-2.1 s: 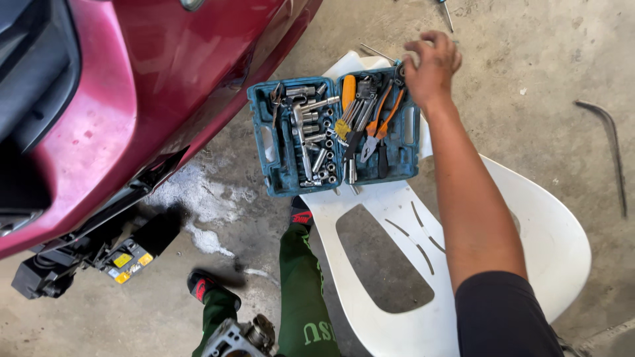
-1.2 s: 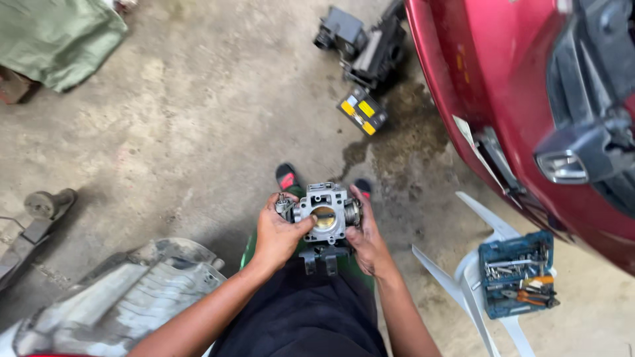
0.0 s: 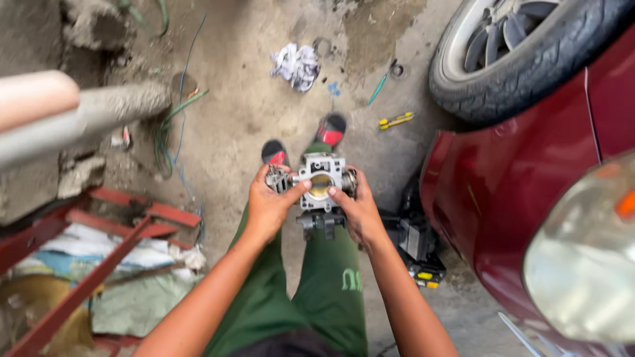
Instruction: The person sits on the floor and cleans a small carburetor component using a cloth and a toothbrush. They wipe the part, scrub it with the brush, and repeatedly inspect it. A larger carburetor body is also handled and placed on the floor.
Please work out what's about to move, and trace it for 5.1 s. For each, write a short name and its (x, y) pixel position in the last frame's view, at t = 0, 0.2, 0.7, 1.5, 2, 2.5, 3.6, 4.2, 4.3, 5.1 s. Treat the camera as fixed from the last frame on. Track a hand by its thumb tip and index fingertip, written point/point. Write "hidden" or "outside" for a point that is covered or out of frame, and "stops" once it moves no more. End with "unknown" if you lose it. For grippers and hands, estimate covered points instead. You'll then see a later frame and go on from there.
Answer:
large metal carburetor body with brass plate: (321, 188) (325, 101) (344, 19) (342, 24) stops
small slotted metal valve housing: (278, 179) (293, 84) (324, 3) outside (299, 24) (347, 56) hidden hidden hidden hidden
stained white cloth rag: (297, 65) (297, 65) (297, 65) (297, 65) (289, 85) (354, 63) (391, 71) (387, 67) (391, 68) (415, 61)
left hand: (308, 183)/(290, 173) (319, 82)/(304, 76) outside outside (292, 0)/(308, 16) (341, 37)/(355, 55) (379, 70)/(385, 51) (380, 50)/(381, 68) (383, 40)/(386, 52) (408, 84)/(409, 52)
right hand: (331, 189)/(339, 167) (333, 87)/(339, 77) outside (339, 53)/(340, 46) (301, 96)/(290, 81) (345, 73)/(354, 57) (399, 80)/(399, 68) (375, 66)/(391, 50) (381, 68)/(397, 59) (425, 90)/(416, 62)

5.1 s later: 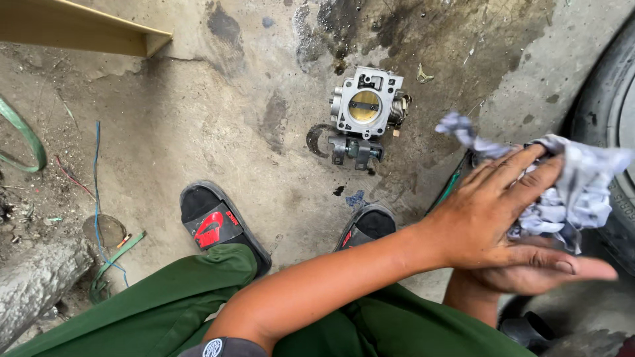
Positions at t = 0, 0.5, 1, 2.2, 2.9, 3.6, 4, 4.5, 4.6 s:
small slotted metal valve housing: hidden (490, 203) (503, 193) (493, 198) (525, 216) (373, 204) (349, 192) (414, 179) (411, 180)
stained white cloth rag: (570, 188) (483, 152) (423, 137) (402, 133) (414, 176) (399, 193) (402, 196) (416, 221) (415, 222)
left hand: (558, 252)/(548, 164) (485, 170)/(475, 176) (419, 142)/(420, 123) (414, 163)/(405, 131) (411, 259)/(419, 242) (382, 230)/(389, 198) (373, 222)/(369, 186) (439, 210)/(432, 180) (437, 208)/(429, 180)
right hand: (613, 267)/(566, 179) (485, 213)/(529, 174) (533, 197)/(534, 167) (541, 212)/(517, 164) (569, 222)/(539, 188) (441, 129)/(462, 125) (465, 184)/(484, 165) (445, 225)/(466, 217) (445, 231)/(472, 218)

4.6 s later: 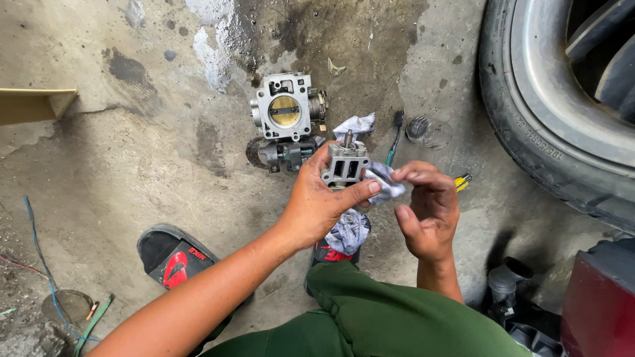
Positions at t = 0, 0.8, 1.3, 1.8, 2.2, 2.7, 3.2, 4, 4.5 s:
small slotted metal valve housing: (345, 166) (352, 175) (356, 177) (349, 171) (346, 170) (342, 170) (325, 165) (337, 165) (344, 168)
left hand: (374, 185)/(363, 161) (379, 197)/(366, 170) (324, 158)/(366, 168) (330, 166)/(351, 155) (330, 167)/(345, 153) (332, 174)/(344, 163) (324, 174)/(329, 158) (316, 156)/(348, 146) (322, 161)/(351, 147)
right hand: (391, 204)/(409, 184) (406, 205)/(410, 199) (390, 194)/(394, 182) (359, 197)/(360, 187) (352, 198)/(349, 185) (350, 195)/(352, 182) (341, 194)/(340, 187) (413, 180)/(407, 173) (376, 197)/(381, 183)

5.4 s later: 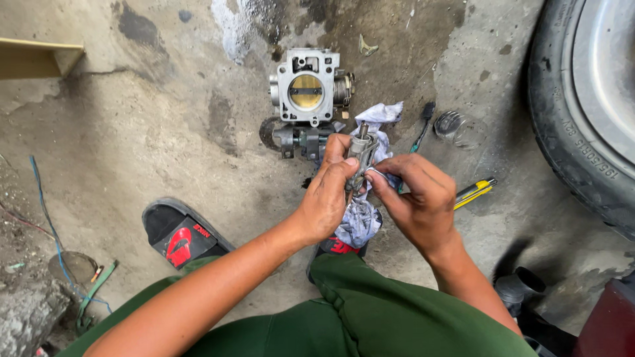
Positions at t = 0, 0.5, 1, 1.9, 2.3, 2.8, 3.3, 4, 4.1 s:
small slotted metal valve housing: (360, 156) (356, 152) (364, 169) (368, 161) (357, 159) (361, 160) (371, 149) (354, 159) (358, 163)
left hand: (351, 160)/(362, 153) (350, 164)/(355, 152) (346, 162)/(367, 159) (359, 174)/(367, 150) (354, 172)/(359, 150) (359, 174)/(361, 149) (368, 159)/(373, 145) (334, 139)/(371, 139) (339, 138)/(385, 147)
right hand: (372, 174)/(380, 168) (367, 178)/(372, 173) (435, 163)/(443, 163) (379, 166)/(389, 161) (371, 172)/(377, 159) (373, 169)/(377, 165) (384, 158)/(389, 157) (448, 192)/(456, 182) (442, 186)/(452, 173)

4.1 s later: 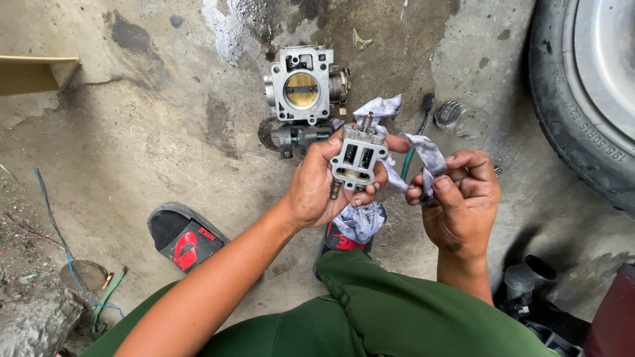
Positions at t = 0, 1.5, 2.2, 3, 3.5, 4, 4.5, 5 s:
small slotted metal valve housing: (358, 159) (422, 109) (464, 154) (347, 211) (345, 240) (351, 226) (344, 216) (339, 224)
stained white cloth rag: (367, 205) (355, 205) (355, 265) (350, 176) stops
teal toothbrush: (415, 142) (415, 142) (421, 160) (429, 183) (412, 259) (381, 235) (376, 229) (420, 223)
left hand: (338, 135)/(385, 141) (396, 87)/(422, 90) (449, 150)/(457, 151) (343, 190)/(352, 213) (339, 221)/(359, 222) (345, 223)/(356, 225) (345, 205)/(355, 210) (335, 207)/(349, 212)
right hand: (445, 178)/(455, 164) (373, 223)/(366, 212) (340, 334)/(334, 324) (436, 215)/(447, 204) (461, 258)/(466, 240) (437, 238)/(445, 220) (433, 233)/(442, 217) (466, 229)/(475, 219)

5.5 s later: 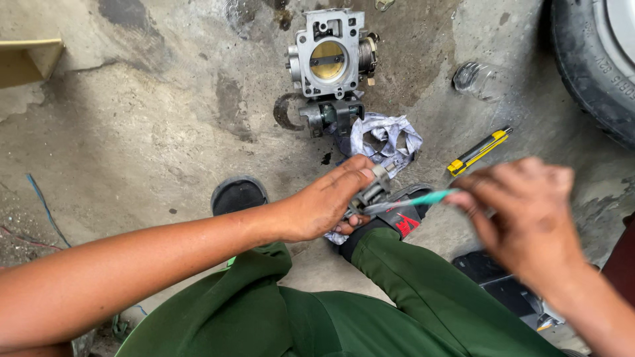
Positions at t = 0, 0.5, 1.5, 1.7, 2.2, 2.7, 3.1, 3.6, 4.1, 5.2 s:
small slotted metal valve housing: (372, 188) (320, 203) (346, 177) (342, 173) (351, 184) (359, 187) (358, 189) (356, 190) (353, 196) (354, 200)
teal toothbrush: (415, 201) (436, 154) (428, 153) stops
small loose cutter blade: hidden hidden hidden (372, 190) (386, 188) (369, 201) (369, 193) (368, 196) (366, 200) (372, 204)
left hand: (367, 180)/(377, 186) (320, 182)/(336, 192) (336, 163)/(357, 163) (331, 158)/(345, 148) (344, 167)/(361, 177) (356, 179)/(363, 176) (358, 181)/(366, 185) (355, 177)/(368, 190) (351, 180)/(367, 194) (353, 181)/(369, 197)
right hand: (463, 198)/(469, 182) (440, 175)/(440, 173) (347, 192)/(353, 187) (372, 192)/(382, 192) (402, 198)/(399, 185) (396, 218)/(383, 204) (401, 215)/(381, 198) (398, 212)/(380, 197) (392, 215)/(374, 199) (386, 217)/(378, 203)

